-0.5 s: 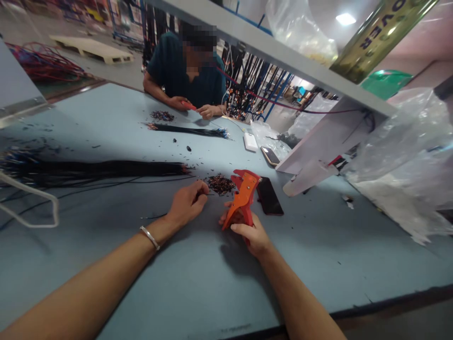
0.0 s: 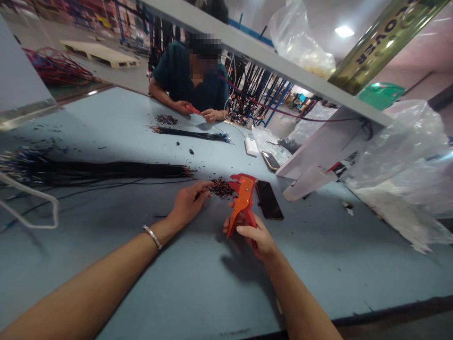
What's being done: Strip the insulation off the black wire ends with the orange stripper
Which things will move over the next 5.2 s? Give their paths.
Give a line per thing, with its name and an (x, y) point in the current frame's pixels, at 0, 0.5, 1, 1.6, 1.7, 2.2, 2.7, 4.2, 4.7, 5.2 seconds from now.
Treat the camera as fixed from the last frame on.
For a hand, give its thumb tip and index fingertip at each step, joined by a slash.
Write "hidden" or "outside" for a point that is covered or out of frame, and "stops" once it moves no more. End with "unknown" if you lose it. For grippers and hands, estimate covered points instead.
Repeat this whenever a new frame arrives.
orange wire stripper: (243, 202) (238, 205) (234, 207) (233, 209) (233, 209) (233, 209) (234, 209) (235, 209) (243, 206) (237, 206)
left hand: (207, 192)/(212, 185) (208, 188)/(210, 192) (210, 189)/(210, 194) (213, 191)/(213, 197) (212, 190)/(212, 197) (213, 192)/(213, 198) (213, 192)/(213, 198) (213, 192)/(212, 199) (209, 188)/(207, 195) (208, 188)/(207, 195)
right hand: (238, 229)/(231, 207) (241, 233)/(227, 212) (236, 235)/(223, 217) (235, 234)/(223, 222) (235, 234)/(223, 223) (233, 234)/(223, 223) (230, 234)/(224, 225) (226, 230)/(228, 233) (236, 222)/(234, 220) (235, 225)/(227, 217)

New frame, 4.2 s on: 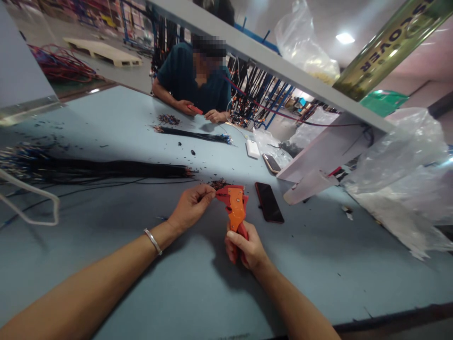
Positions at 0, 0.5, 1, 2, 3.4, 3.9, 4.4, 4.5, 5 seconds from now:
orange wire stripper: (236, 212) (245, 208) (239, 208) (236, 208) (227, 210) stops
thin black wire: (101, 186) (100, 186) (102, 186) (99, 186) (116, 184) stops
left hand: (215, 193)/(214, 201) (210, 189)/(208, 196) (210, 190)/(209, 196) (211, 192)/(209, 197) (228, 206)/(227, 205) (226, 207)/(227, 206) stops
right hand: (227, 232)/(229, 235) (237, 224)/(235, 222) (236, 227)/(228, 219) (233, 235)/(225, 219) (233, 227)/(232, 206) stops

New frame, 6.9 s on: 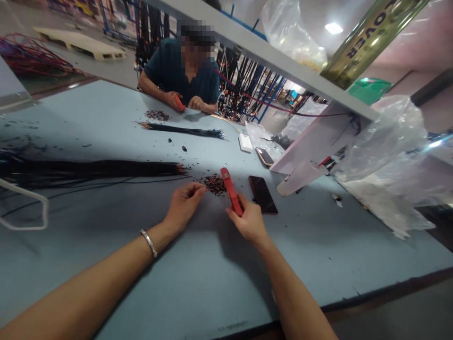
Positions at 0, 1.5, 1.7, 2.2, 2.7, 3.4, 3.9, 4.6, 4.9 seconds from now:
orange wire stripper: (231, 192) (231, 204) stops
thin black wire: (92, 185) (84, 189) stops
right hand: (227, 209)/(228, 200) (237, 225)/(221, 216) (236, 227)/(221, 218) (235, 228)/(220, 220) (234, 228)/(221, 221) (229, 229)/(223, 224) (226, 229)/(223, 225) (223, 227)/(227, 228) (226, 226)/(227, 226)

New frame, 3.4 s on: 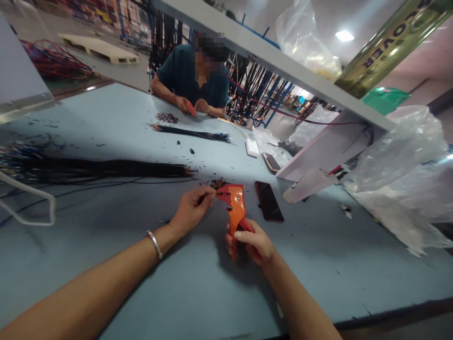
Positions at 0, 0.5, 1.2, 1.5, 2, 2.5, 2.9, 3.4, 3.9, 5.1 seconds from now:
orange wire stripper: (237, 210) (236, 210) (236, 211) (237, 210) (243, 205) (244, 205) (244, 206) (227, 212) stops
left hand: (215, 194)/(217, 199) (213, 195)/(215, 200) (212, 195)/(215, 201) (212, 195)/(214, 200) (211, 193)/(212, 197) (211, 193)/(214, 196) (212, 193)/(214, 197) (223, 204)/(225, 204) (226, 208)/(229, 208) (228, 209)/(229, 209)
right hand: (235, 234)/(229, 229) (232, 234)/(229, 229) (229, 232)/(232, 233) (232, 231)/(233, 232) (240, 224)/(233, 216) (249, 222)/(233, 213) (234, 228)/(232, 217) (234, 231)/(233, 205) (235, 227)/(235, 204) (236, 226)/(234, 213)

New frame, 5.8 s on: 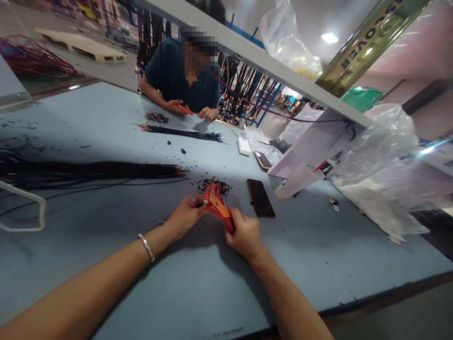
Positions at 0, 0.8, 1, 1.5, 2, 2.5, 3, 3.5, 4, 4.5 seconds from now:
orange wire stripper: (220, 208) (230, 198) (239, 200) (242, 200) (233, 207) (227, 225) (235, 217) (239, 213) (244, 222) (238, 236)
thin black wire: (92, 189) (92, 189) (95, 188) (91, 187) (79, 190) (81, 188) (79, 190) (85, 187) stops
left hand: (218, 205)/(218, 209) (214, 199)/(215, 204) (213, 196)/(213, 202) (202, 187)/(202, 191) (195, 185)/(196, 190) (195, 187)/(198, 190) stops
right hand: (229, 224)/(226, 213) (228, 214)/(227, 209) (232, 217)/(228, 209) (239, 216)/(231, 207) (239, 218)/(219, 216) (237, 233)/(217, 231) (244, 221)/(224, 218) (246, 214)/(228, 211) (252, 228)/(236, 226) (252, 241)/(232, 246)

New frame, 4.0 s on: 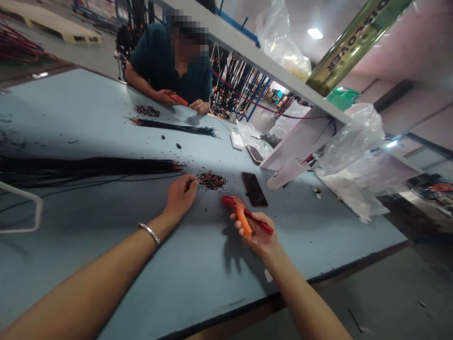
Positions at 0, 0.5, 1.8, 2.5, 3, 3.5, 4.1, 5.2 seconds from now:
orange wire stripper: (241, 212) (237, 223) (233, 207) (232, 201) (237, 198) (238, 193) (239, 184) (236, 198)
thin black wire: (86, 182) (85, 182) (81, 184) (79, 186) (84, 185) (86, 185) (87, 184) (66, 188)
right hand: (248, 216)/(234, 215) (249, 227)/(232, 233) (241, 213)/(226, 213) (241, 207)/(227, 206) (246, 202)/(233, 202) (244, 198)/(231, 197) (242, 195)/(234, 195) (238, 214)/(226, 206)

